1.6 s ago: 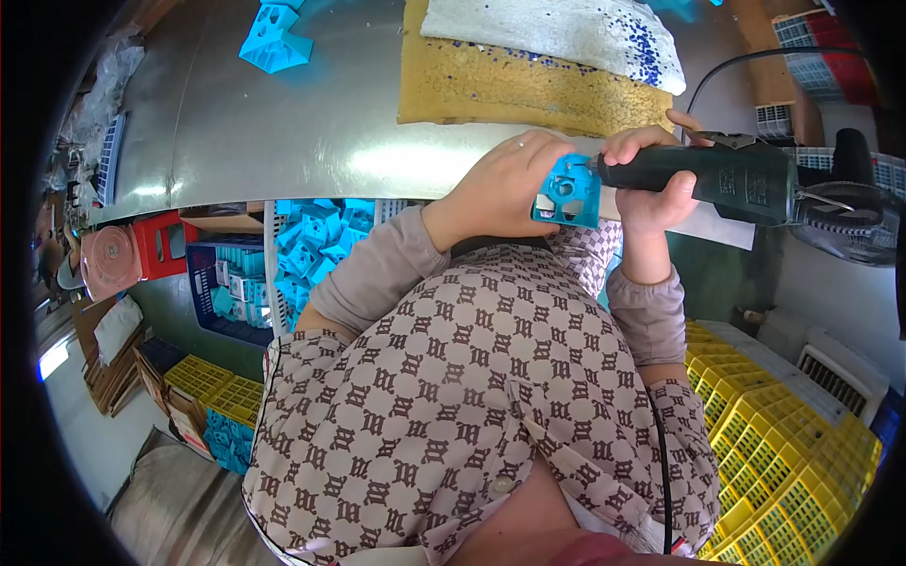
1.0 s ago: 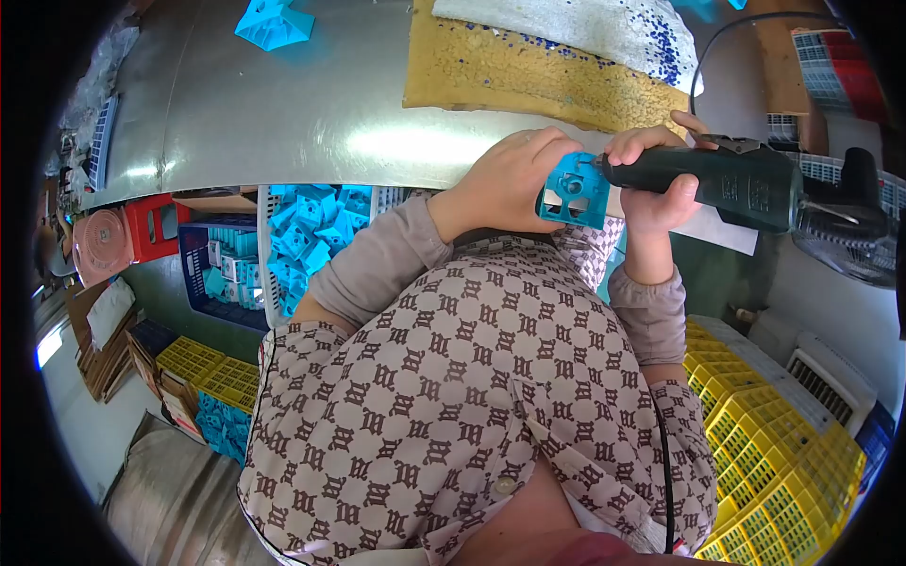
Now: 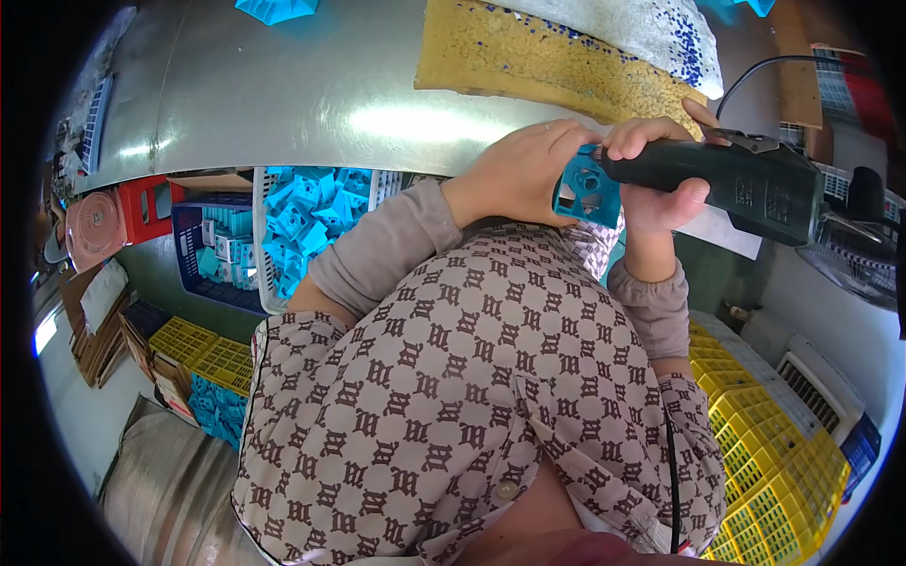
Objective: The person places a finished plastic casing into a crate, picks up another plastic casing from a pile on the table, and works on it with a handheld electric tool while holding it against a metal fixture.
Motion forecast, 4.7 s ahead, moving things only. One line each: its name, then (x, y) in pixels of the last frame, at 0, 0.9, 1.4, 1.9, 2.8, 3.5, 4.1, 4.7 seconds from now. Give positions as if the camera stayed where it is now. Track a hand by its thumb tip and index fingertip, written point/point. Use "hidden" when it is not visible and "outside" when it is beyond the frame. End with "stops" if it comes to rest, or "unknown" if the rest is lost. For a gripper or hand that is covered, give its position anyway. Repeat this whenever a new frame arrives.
dark green electric screwdriver: (715, 180) (742, 203) (744, 213) (734, 185) (780, 180) (742, 99) (717, 79) (736, 79)
blue plastic casing: (587, 188) (591, 189) (595, 188) (594, 187) (508, 11) (485, 19) (331, 86) (269, 246)
left hand: (580, 212)/(594, 145) (578, 214)/(598, 149) (580, 213)/(604, 151) (581, 208)/(603, 148) outside/(556, 7) outside/(520, 14) (277, 90)/(342, 77) (255, 267)/(270, 241)
right hand: (703, 189)/(685, 96) (757, 224)/(736, 125) (745, 224)/(732, 139) (710, 189)/(699, 113) (793, 174)/(783, 126) (723, 73)/(721, 63) (702, 57)/(698, 44) (738, 59)/(715, 40)

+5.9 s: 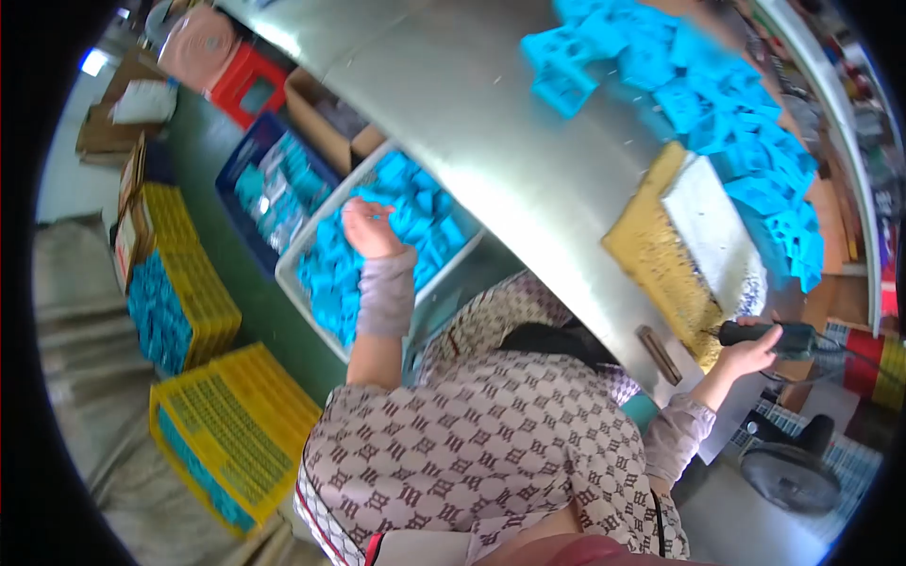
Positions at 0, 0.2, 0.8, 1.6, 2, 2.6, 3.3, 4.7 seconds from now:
dark green electric screwdriver: (772, 338) (767, 337) (769, 349) (765, 347) (767, 347) (765, 351) (764, 356) (761, 368)
left hand: (351, 203)/(362, 198) (317, 119)/(473, 152) unknown
right hand: (777, 327)/(762, 318) (772, 326)/(769, 316) (769, 335)/(769, 334) (766, 333)/(768, 329) (767, 335)/(767, 331) (766, 337)/(770, 333) (767, 345)/(769, 337) (762, 350)/(766, 343)

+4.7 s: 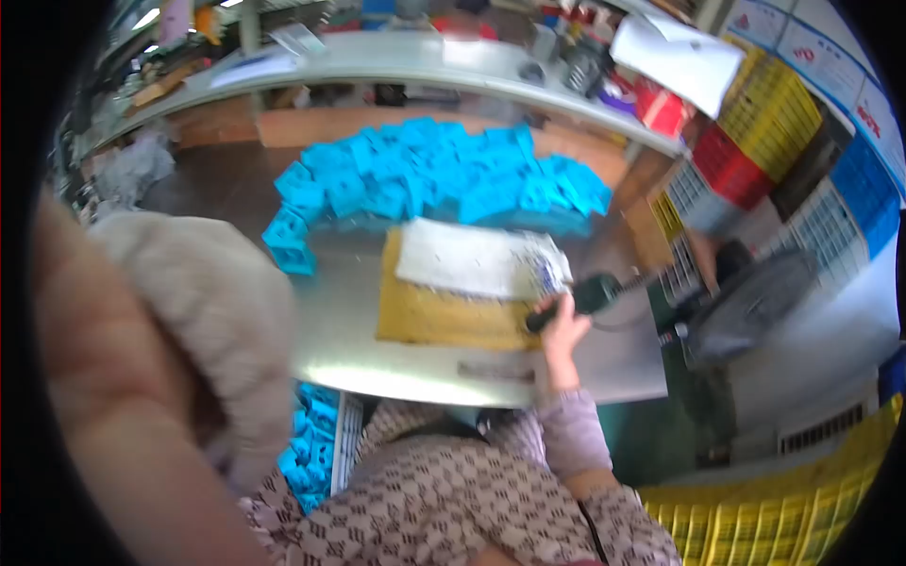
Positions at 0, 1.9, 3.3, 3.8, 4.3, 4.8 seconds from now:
blue plastic casing: (286, 231) (286, 231) (288, 230) (355, 211) (351, 210) (376, 198)

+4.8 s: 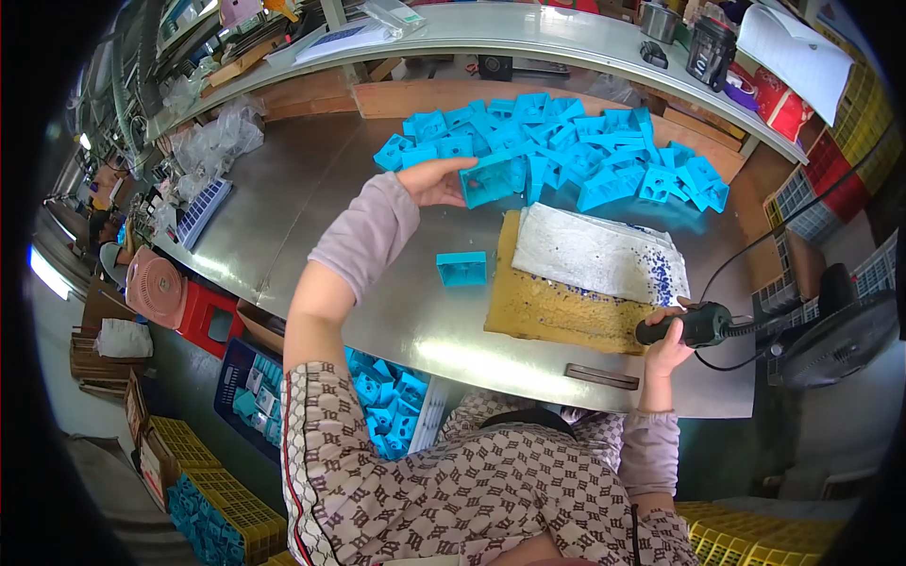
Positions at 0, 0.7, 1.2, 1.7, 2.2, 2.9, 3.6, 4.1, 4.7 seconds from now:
dark green electric screwdriver: (687, 327) (722, 342) (726, 356) (676, 416) (651, 441) (706, 369) (706, 383) (661, 365) (655, 370)
blue plastic casing: (493, 180) (664, 317) (679, 334) (666, 352) (669, 371) (650, 368) (600, 389) stops
left hand: (475, 164)/(481, 176) (653, 273)/(638, 263) (648, 328)/(668, 300) (631, 332)/(655, 309) (625, 341)/(651, 325) (598, 392)/(612, 377) (576, 420)/(574, 409) (574, 417)/(573, 405) (571, 401)/(583, 382)
right hand: (676, 317)/(683, 300) (677, 338)/(704, 312) (680, 353)/(717, 323) (657, 373)/(698, 355) (667, 403)/(690, 387) (668, 373)/(689, 351) (718, 384)/(709, 344) (677, 392)/(651, 328) (676, 401)/(650, 332)

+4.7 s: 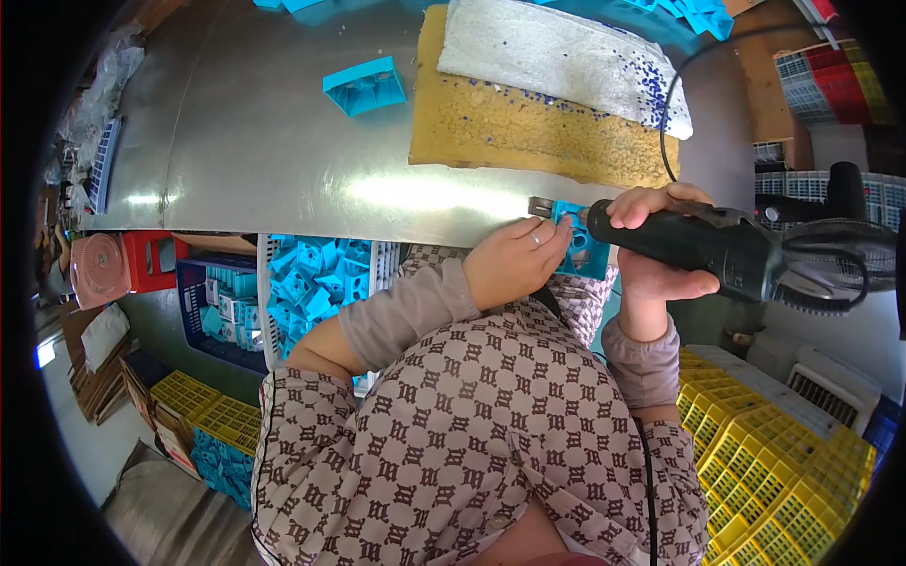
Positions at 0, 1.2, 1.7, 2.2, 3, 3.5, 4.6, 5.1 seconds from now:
dark green electric screwdriver: (685, 245) (652, 179) (705, 231) (707, 245) (675, 190) (694, 202) (715, 251) (707, 223)
left hand: (546, 258)/(562, 232) (545, 264)/(564, 232) (572, 264)/(580, 240) stops
right hand: (717, 307)/(674, 179) (671, 219)/(600, 134) (751, 287)/(692, 171) (743, 305)/(700, 184) (695, 221)/(626, 144) (741, 243)/(668, 145) (749, 306)/(707, 197) (747, 277)/(686, 176)

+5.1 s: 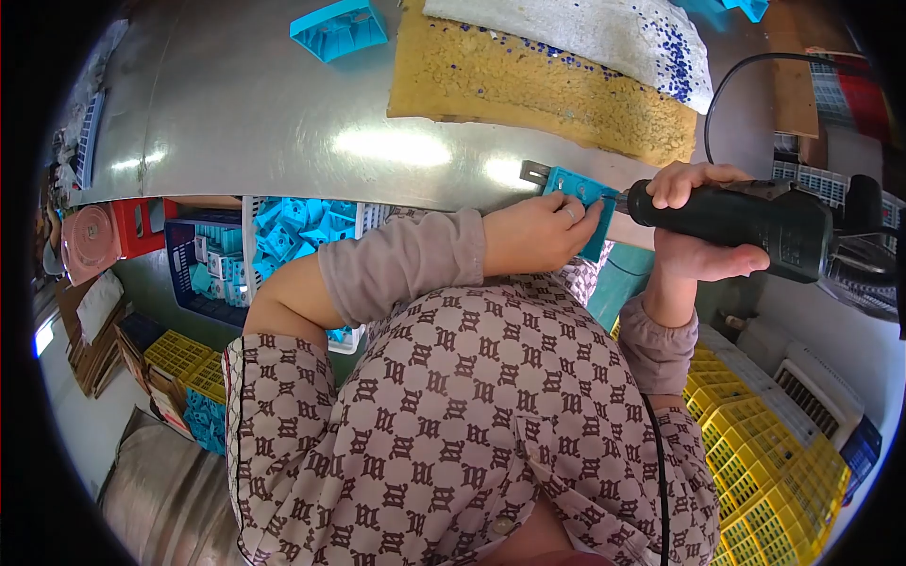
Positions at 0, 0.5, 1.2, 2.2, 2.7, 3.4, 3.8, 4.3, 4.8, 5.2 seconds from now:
dark green electric screwdriver: (731, 222) (720, 210) (776, 268) (730, 135) (712, 138) (710, 139) (715, 145) (768, 185) (699, 108) (688, 127)
blue plastic casing: (579, 212) (574, 211) (581, 203) (587, 13) outside stops
blue plastic casing: hidden hidden hidden hidden outside outside (474, 52) (505, 51) (568, 57) (618, 95)
left hand: (560, 240)/(585, 213) (555, 241)/(579, 212) (567, 237)/(592, 213) outside outside outside (461, 26)/(471, 30) (482, 41)/(493, 36) (522, 104)/(539, 93) (540, 163)/(579, 142)
right hand: (765, 294)/(712, 161) (742, 275)/(673, 135) (804, 328)/(805, 212) (684, 105)/(720, 93) (664, 111)/(709, 101) (657, 114)/(699, 99) (664, 116)/(708, 106) (784, 178)/(770, 148) (734, 132)/(709, 94) (685, 118)/(639, 95)

